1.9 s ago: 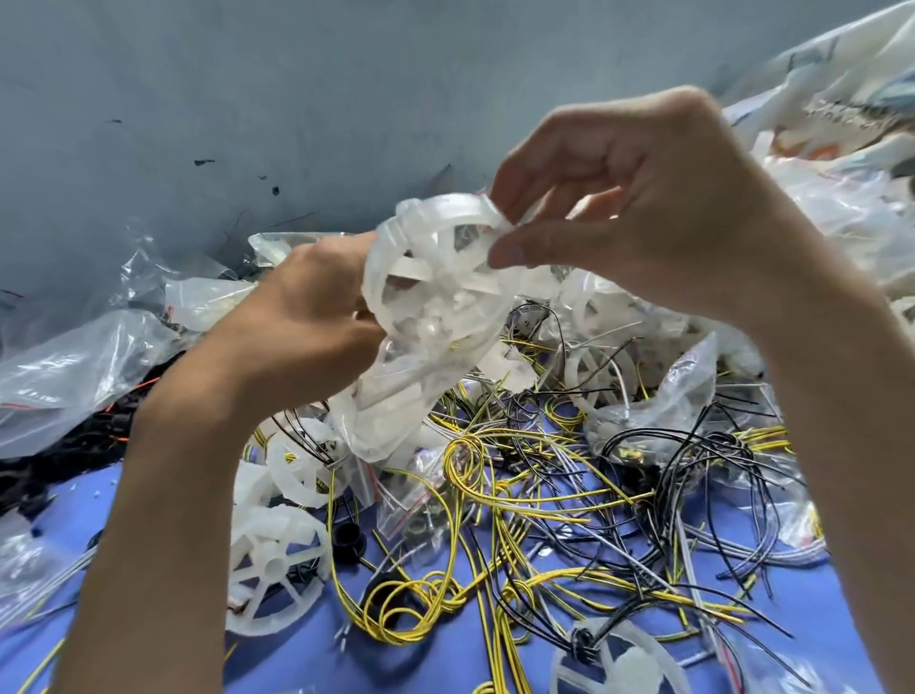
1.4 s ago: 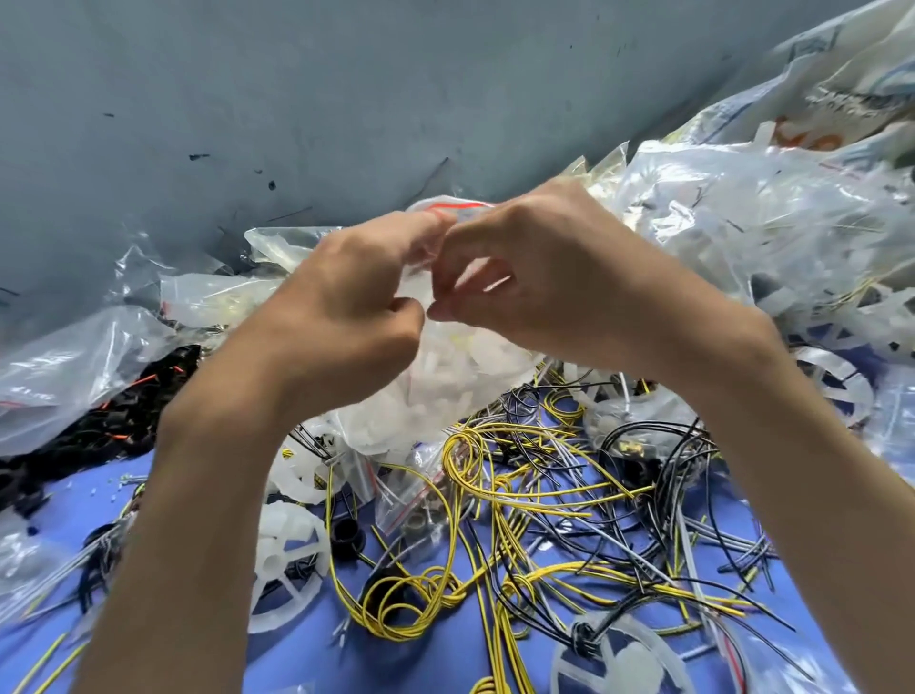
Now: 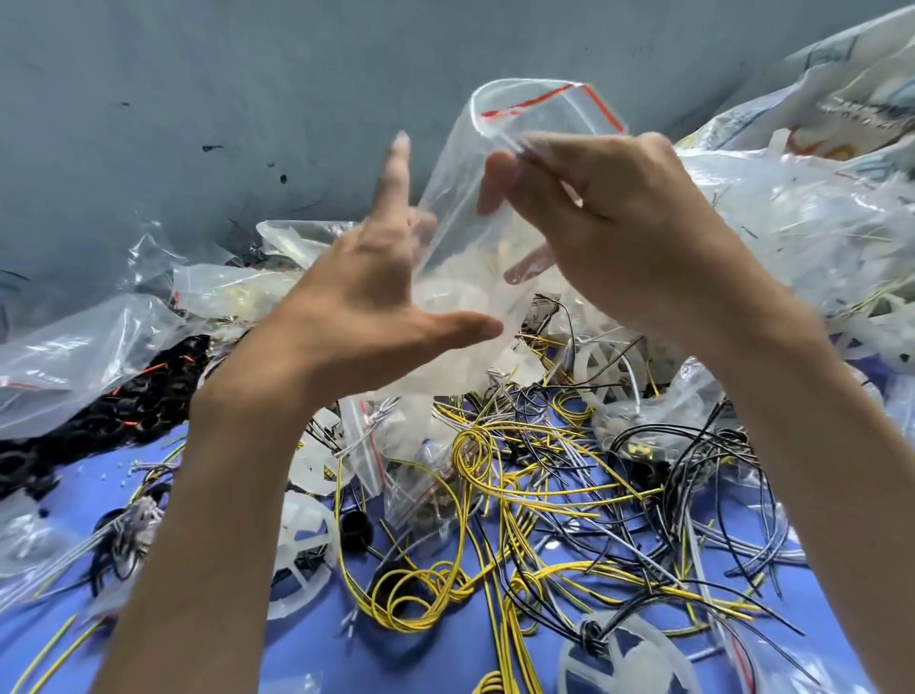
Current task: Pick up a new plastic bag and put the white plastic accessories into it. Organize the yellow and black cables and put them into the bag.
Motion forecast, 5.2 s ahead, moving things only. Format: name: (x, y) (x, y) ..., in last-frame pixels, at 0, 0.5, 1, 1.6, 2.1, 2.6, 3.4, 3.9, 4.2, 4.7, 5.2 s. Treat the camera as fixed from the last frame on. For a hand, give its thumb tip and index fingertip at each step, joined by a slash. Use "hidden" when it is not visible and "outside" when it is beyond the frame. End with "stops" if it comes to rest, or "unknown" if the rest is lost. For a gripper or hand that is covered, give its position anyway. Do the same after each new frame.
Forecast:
clear zip bag with red stripe: (472, 265) (437, 291) (370, 463) (370, 465) (341, 479) (346, 478) (407, 470) stops
knotted yellow cable bundle: (486, 462) (486, 462) (486, 462) (486, 462) (486, 462) (484, 486) (503, 241) (490, 242) (512, 229) (514, 212) (475, 199)
left hand: (520, 332)/(422, 136) (394, 176)/(404, 224) (374, 383)/(369, 365) (377, 325)/(416, 335) (276, 341)/(326, 332) (294, 344)/(313, 344) (448, 238)/(455, 255) (463, 270)/(479, 296) (487, 278)/(482, 313) (519, 276)/(511, 309) (477, 247)/(477, 248)
right hand: (495, 147)/(487, 213) (483, 194)/(486, 185) (453, 333)/(472, 355) (456, 300)/(478, 326) (463, 367)/(453, 362) (482, 454)/(492, 447) (535, 218)/(513, 214) (536, 219)/(512, 220) (572, 162)/(550, 171) (571, 163)/(553, 166) (520, 192)/(494, 177)

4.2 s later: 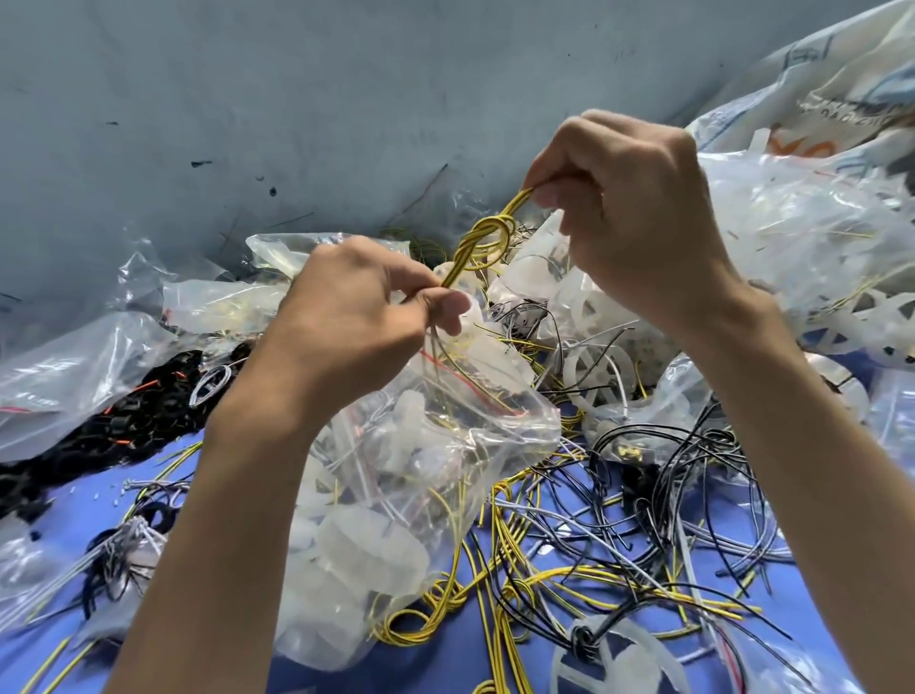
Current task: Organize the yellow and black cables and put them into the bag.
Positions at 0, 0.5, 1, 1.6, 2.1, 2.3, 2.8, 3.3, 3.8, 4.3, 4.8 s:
knotted yellow cable bundle: (485, 242) (485, 225) (446, 215) (450, 237) (454, 233) (457, 210) (459, 183) (458, 200) (473, 194) (463, 187) (455, 169)
left hand: (468, 288)/(464, 324) (498, 286)/(492, 318) (456, 258)/(455, 260) (461, 268)/(456, 258) (469, 255)/(464, 286) (471, 244)/(475, 294) (395, 198)/(399, 206) (412, 224)/(379, 320) (450, 245)/(460, 255) (453, 248)/(487, 251) (410, 177)/(417, 142)
right hand: (546, 172)/(526, 181) (546, 173)/(529, 176) (498, 203)/(472, 189) (493, 247)/(447, 209) (458, 221)/(458, 223) (465, 203)/(472, 210) (465, 182)/(482, 192) (468, 185)/(481, 197) (481, 176)/(492, 197) (465, 181)/(483, 195) (468, 170)/(478, 197)

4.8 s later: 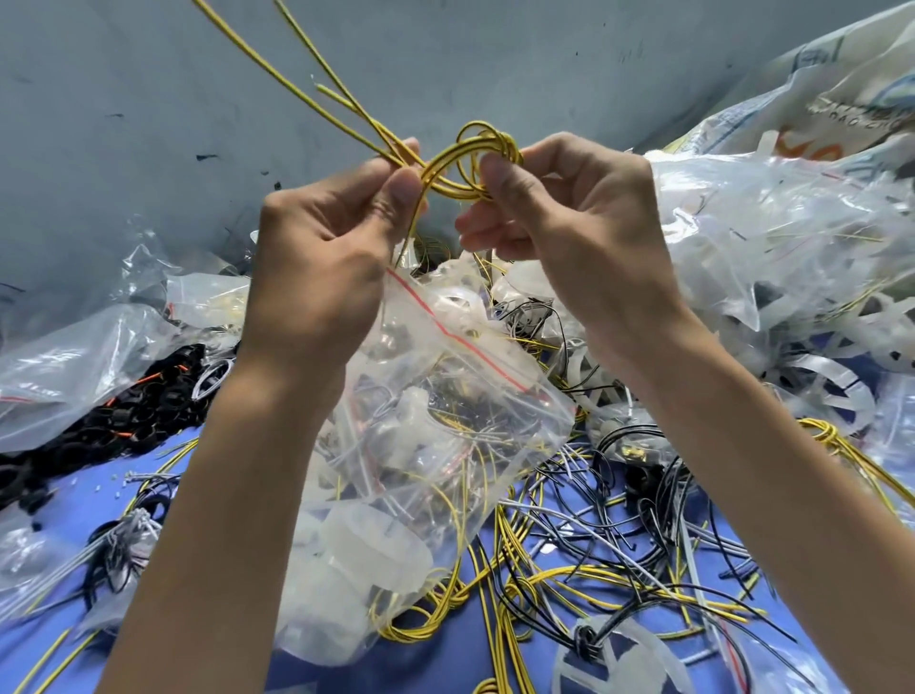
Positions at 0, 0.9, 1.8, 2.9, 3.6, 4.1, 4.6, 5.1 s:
clear zip bag with red stripe: (400, 465) (400, 465) (400, 465) (355, 477) (348, 479) (323, 492) (338, 480) (332, 487)
knotted yellow cable bundle: (469, 162) (352, 158) (456, 273) (464, 324) (461, 328) (420, 418) (393, 478) (401, 525)
left hand: (421, 171)/(428, 136) (349, 155)/(373, 179) (440, 264)/(453, 271) (466, 331)/(472, 328) (430, 314)/(427, 340) (420, 308)/(421, 320) (418, 285)/(418, 287) (403, 284)/(407, 289)
right hand: (479, 165)/(489, 192) (406, 229)/(419, 291) (452, 223)/(447, 244) (475, 281)/(460, 281) (474, 279)/(466, 271) unknown

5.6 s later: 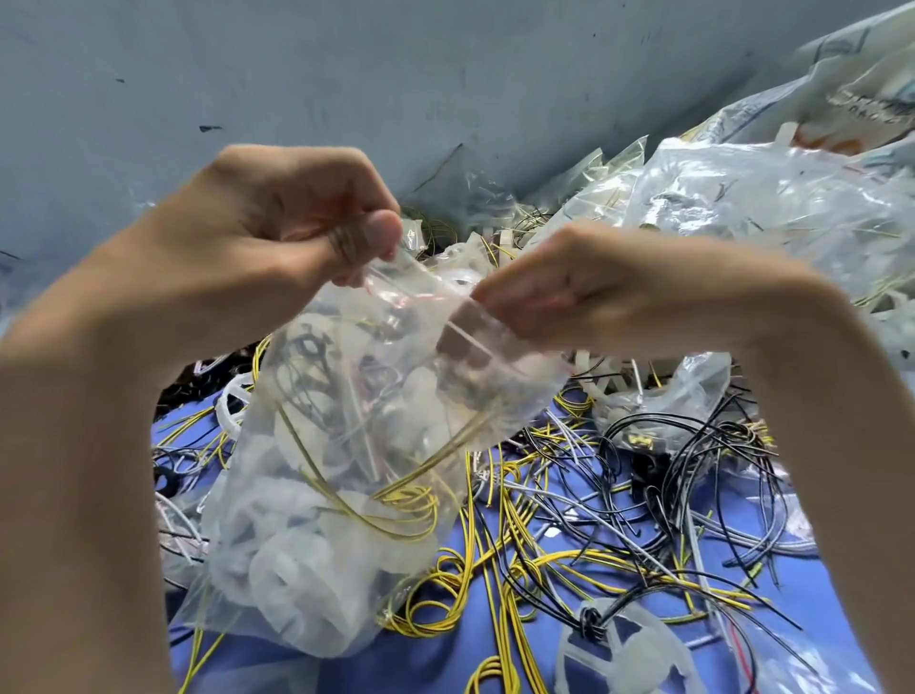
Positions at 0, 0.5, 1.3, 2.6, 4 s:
clear zip bag with red stripe: (355, 451) (355, 455) (396, 463) stops
knotted black cable bundle: (649, 436) (649, 436) (528, 220) (511, 207) (476, 87)
left hand: (408, 226)/(401, 258) (389, 231)/(391, 256) (501, 228)/(483, 244) (509, 236)/(494, 268) (481, 140)/(466, 135)
right hand: (472, 345)/(435, 352) (614, 458)/(605, 433) (545, 213)/(546, 190) (547, 155)/(535, 153) (478, 208)/(463, 154)

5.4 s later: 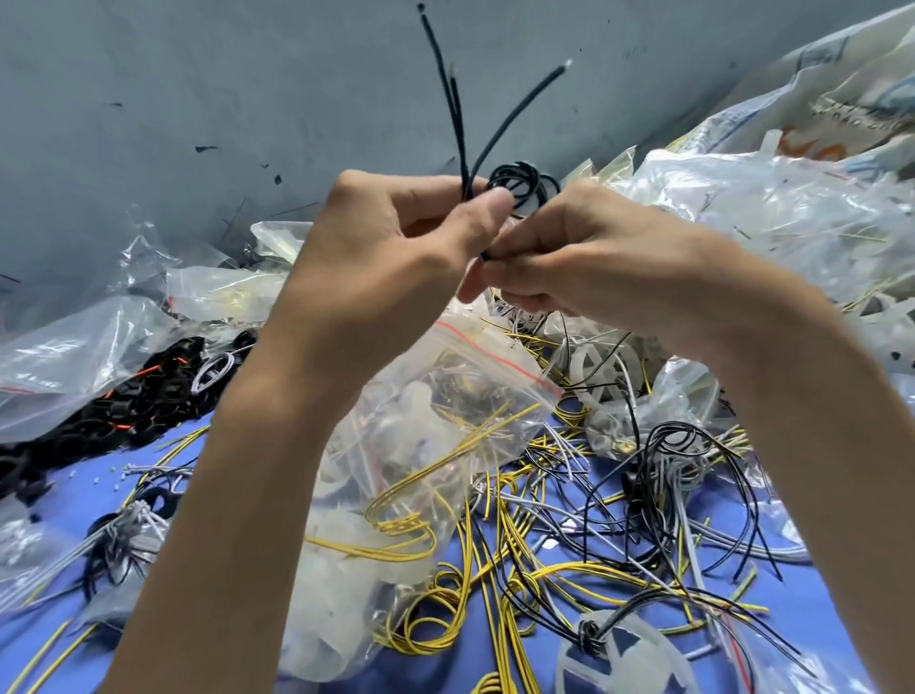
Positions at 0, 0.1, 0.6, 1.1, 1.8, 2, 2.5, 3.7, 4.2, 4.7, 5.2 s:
clear zip bag with red stripe: (397, 479) (397, 479) (397, 479) (397, 479) (397, 479) (397, 479) (397, 479) (428, 490) (465, 478) (420, 468) (362, 447)
knotted yellow cable bundle: (400, 535) (400, 535) (400, 535) (400, 535) (400, 535) (400, 535) (400, 535) (427, 543) (444, 545) (426, 541) (411, 491)
knotted black cable bundle: (515, 189) (501, 202) (445, 225) (438, 217) (446, 221) (443, 234) (439, 266) hidden hidden (414, 515) (363, 476)
left hand: (502, 199)/(511, 242) (504, 201)/(505, 234) (435, 224)/(454, 236) (444, 209)/(456, 215) (451, 221)/(464, 238) (438, 230)/(457, 247) (442, 252)/(446, 260) (574, 310)/(570, 316) (623, 309)/(622, 308) (525, 277)/(524, 277) (316, 233)/(295, 240)
right hand: (469, 269)/(458, 305) (464, 280)/(454, 317) (490, 218)/(495, 210) (468, 191)/(451, 186) (448, 210)/(438, 171) (446, 212)/(429, 178) (419, 240)/(410, 232) unknown

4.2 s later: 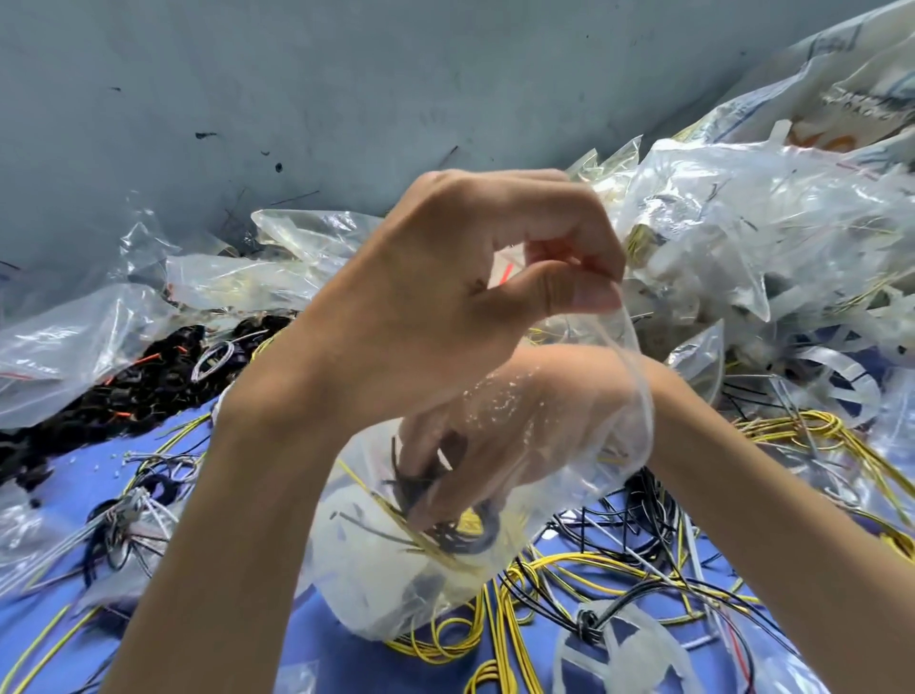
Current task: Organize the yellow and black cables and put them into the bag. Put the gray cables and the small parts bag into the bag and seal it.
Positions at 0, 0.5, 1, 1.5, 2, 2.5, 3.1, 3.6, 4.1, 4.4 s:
clear zip bag with red stripe: (465, 465) (419, 455) (362, 435) (363, 434) (367, 435) (366, 439) (385, 452) stops
knotted yellow cable bundle: (443, 532) (425, 528) (410, 480) (409, 484) (410, 485) (413, 485) (420, 483) stops
knotted black cable bundle: hidden (413, 502) (363, 463) (361, 467) (363, 468) (364, 467) (374, 464) stops
knotted gray cable bundle: hidden hidden (523, 427) (523, 427) (517, 422) (508, 296) (524, 195) (493, 250) (398, 163) (376, 159)
left hand: (628, 294)/(628, 293) (529, 262)/(527, 262) (316, 217)/(294, 225) (328, 221)/(314, 228) (338, 223)/(324, 232) (333, 233)/(314, 244) (531, 200)/(490, 193) (524, 238)/(528, 224) (376, 113)/(383, 129) (347, 131)/(350, 144)

